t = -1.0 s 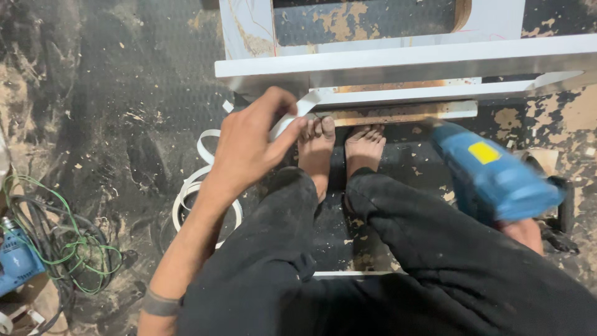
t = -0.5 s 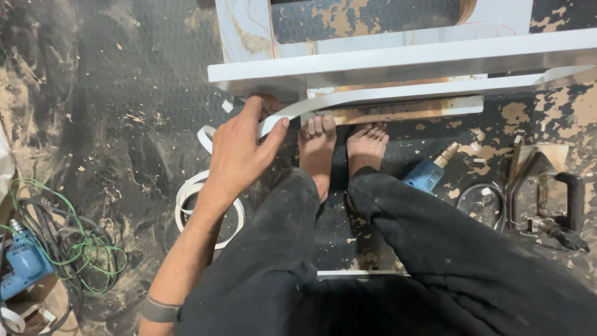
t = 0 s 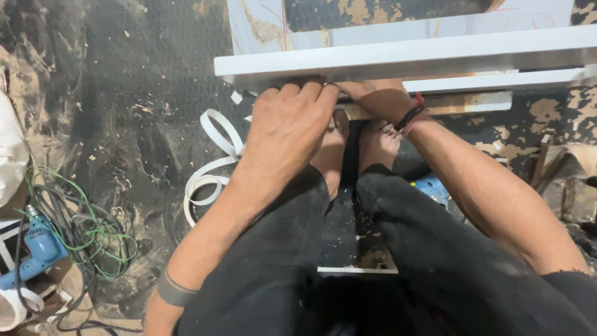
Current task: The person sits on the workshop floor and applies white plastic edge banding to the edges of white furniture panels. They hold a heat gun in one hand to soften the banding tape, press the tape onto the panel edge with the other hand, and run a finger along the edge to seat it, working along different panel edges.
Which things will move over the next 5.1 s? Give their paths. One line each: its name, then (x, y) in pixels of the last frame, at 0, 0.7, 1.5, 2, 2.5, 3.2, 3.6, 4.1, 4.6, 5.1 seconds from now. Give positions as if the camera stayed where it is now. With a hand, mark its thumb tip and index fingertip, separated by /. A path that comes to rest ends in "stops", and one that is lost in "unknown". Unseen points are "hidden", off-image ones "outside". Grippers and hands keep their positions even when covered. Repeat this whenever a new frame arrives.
blue heat gun: (430, 190) (430, 190) (430, 190) (430, 190) (430, 190) (430, 190) (430, 190) (430, 190) (430, 190) (455, 194)
white edge banding strip: (224, 138) (238, 128) (241, 124) (236, 132) (314, 100) (324, 124) (242, 160) (222, 172) (189, 198) (189, 198)
left hand: (320, 112)/(322, 97) (317, 116)/(325, 93) (322, 114)/(329, 92) (322, 121)/(318, 93) (306, 95)/(299, 94) (311, 96)/(304, 91) (326, 122)/(311, 111) (289, 133)/(285, 119) (320, 103)/(320, 49) (330, 86)/(317, 35)
right hand: (342, 91)/(334, 81) (323, 90)/(329, 75) (326, 96)/(331, 70) (323, 90)/(327, 80) (325, 91)/(333, 88) (322, 84)/(334, 79) (331, 109)/(331, 99) (324, 98)/(331, 90) (408, 139)/(422, 121) (375, 122)/(390, 104)

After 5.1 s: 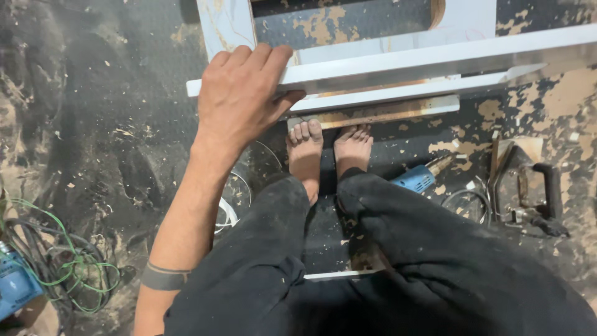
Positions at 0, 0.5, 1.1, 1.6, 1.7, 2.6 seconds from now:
blue heat gun: (414, 181) (465, 188) (469, 123) (433, 116) (444, 114) (400, 116)
left hand: (299, 97)/(283, 53) (304, 93)/(287, 54) (308, 90)/(288, 57) (309, 88)/(289, 56) (309, 88)/(290, 56) (305, 87)/(288, 53)
right hand: (347, 133)/(359, 115) (420, 165)/(402, 152) (522, 176)/(482, 156) (492, 161)/(451, 150) (502, 160)/(462, 151) (467, 151)/(425, 137)

